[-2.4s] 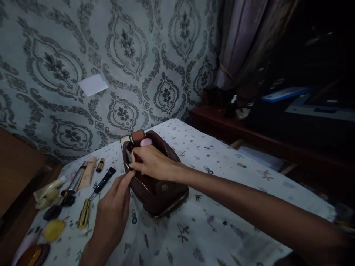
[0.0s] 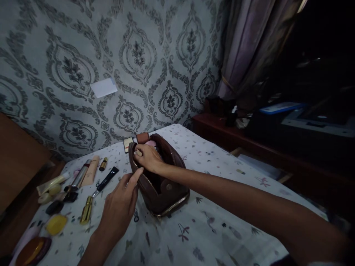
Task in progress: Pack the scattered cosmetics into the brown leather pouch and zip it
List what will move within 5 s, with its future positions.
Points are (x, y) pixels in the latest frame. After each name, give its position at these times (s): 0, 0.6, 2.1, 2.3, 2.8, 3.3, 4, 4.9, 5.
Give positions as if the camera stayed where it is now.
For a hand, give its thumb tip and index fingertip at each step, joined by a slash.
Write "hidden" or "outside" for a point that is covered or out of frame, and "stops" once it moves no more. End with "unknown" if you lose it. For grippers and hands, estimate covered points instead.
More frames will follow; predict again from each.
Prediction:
cream tube with clear cap: hidden (138, 155) (135, 159) (138, 162) (139, 165) (137, 164) (134, 157) (134, 154) (134, 153)
right hand: (136, 155)/(134, 155) (137, 164)/(134, 155) (135, 163)/(137, 161) (140, 169)/(138, 167) (140, 170)/(138, 170) (139, 169)/(136, 169) (140, 168)/(138, 169) (135, 163)/(133, 161) (135, 161)/(133, 160)

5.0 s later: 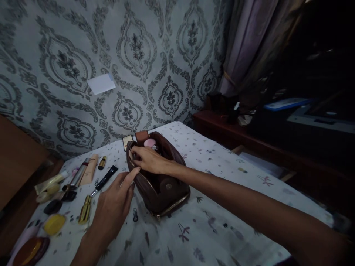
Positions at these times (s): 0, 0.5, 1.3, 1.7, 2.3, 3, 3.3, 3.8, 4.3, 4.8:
cream tube with clear cap: (133, 152) (133, 150) (140, 146) (140, 144) (161, 138) (154, 143) (150, 147) (142, 153) (130, 154) (150, 142)
left hand: (130, 184)/(139, 168) (130, 185)/(137, 169) (130, 185)/(137, 169) (131, 185)/(138, 168) (131, 185)/(139, 167) (130, 188)/(138, 168) (129, 188)/(138, 168) (133, 177)/(136, 163) (132, 153)/(135, 158) (137, 175)/(141, 169)
right hand: (134, 160)/(132, 159) (133, 157)/(133, 157) (138, 143)/(140, 143) (138, 139)/(139, 138) (158, 135)/(158, 135) (162, 148)/(158, 146) (165, 146)/(165, 148) (129, 141)/(138, 146) (136, 167)/(136, 150) (152, 133)/(158, 134)

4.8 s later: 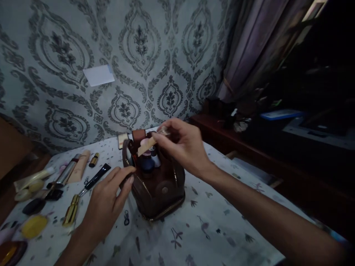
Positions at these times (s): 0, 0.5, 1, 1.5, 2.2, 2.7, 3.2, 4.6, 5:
cream tube with clear cap: (151, 143) (133, 155) (129, 153) (130, 151) (130, 155) (133, 153) (131, 154) hidden hidden
small jar with yellow lid: (34, 226) (34, 226) (34, 226) (34, 226) (34, 226) (34, 226) (34, 226) (34, 226) (49, 215)
left hand: (133, 178)/(138, 170) (132, 178)/(137, 169) (132, 178)/(137, 168) (131, 180)/(138, 168) (128, 185)/(135, 167) (124, 190)/(129, 171) (117, 200)/(125, 184) (18, 227)/(20, 221) (37, 226)/(38, 217)
right hand: (153, 133)/(160, 135) (133, 160)/(133, 161) (130, 158)/(127, 157) (133, 159)/(128, 156) (133, 163)/(130, 164) (134, 163)/(131, 163) (137, 156)/(133, 151) (66, 231)/(71, 233) (62, 236)/(69, 237)

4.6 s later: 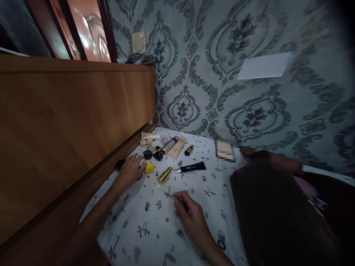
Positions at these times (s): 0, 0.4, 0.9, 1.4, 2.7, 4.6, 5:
small jar with yellow lid: (149, 168) (157, 170) (152, 167) stops
left hand: (145, 164)/(144, 160) (155, 174)/(154, 167) (136, 161)/(137, 162) unknown
right hand: (175, 199)/(172, 200) (172, 200)/(171, 202) (173, 200)/(171, 203) (176, 198)/(172, 203) (178, 205)/(172, 205) stops

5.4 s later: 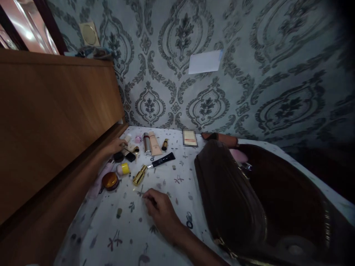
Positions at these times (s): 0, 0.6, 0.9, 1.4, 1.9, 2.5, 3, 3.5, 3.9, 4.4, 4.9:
small foundation bottle with gold cap: (165, 145) (165, 145) (165, 145) (166, 143) (167, 142) (155, 178) (173, 179) (163, 168) (155, 174) (159, 179) (168, 186)
shiny gold bottle: (140, 176) hidden hidden hidden hidden (138, 173) (139, 176) (140, 171) (139, 173) (146, 180) (150, 182)
black tube with silver cap: (163, 160) (163, 160) (166, 165) (151, 169) stops
right hand: (147, 200)/(142, 203) (148, 201)/(144, 203) (147, 202)/(143, 204) (147, 200)/(143, 204) (147, 197)/(144, 201) (155, 183)/(154, 178) (171, 174)/(173, 179) (162, 165)/(162, 169) (154, 171)/(152, 170) (161, 177)/(155, 174) (171, 189)/(169, 173)

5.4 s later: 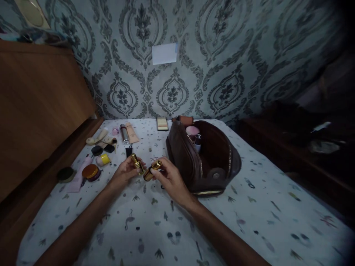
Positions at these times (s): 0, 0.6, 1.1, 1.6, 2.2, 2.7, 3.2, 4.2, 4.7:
small foundation bottle with gold cap: (153, 171) (182, 188) (225, 129) (220, 134) (220, 135) (224, 135) hidden hidden hidden
shiny gold bottle: (138, 165) (143, 167) stops
left hand: (142, 168)/(140, 161) (151, 170)/(145, 166) (149, 170)/(145, 166) (148, 171)/(144, 166) (149, 169)/(145, 165) (150, 171)/(146, 166) (149, 172)/(145, 167) stops
right hand: (151, 169)/(152, 171) (182, 192)/(179, 181) (225, 133)/(222, 128) (221, 138)/(219, 136) (219, 138)/(218, 135) (225, 136)/(226, 135) (221, 132)/(220, 133) (220, 135)/(217, 136) (212, 138)/(212, 139)

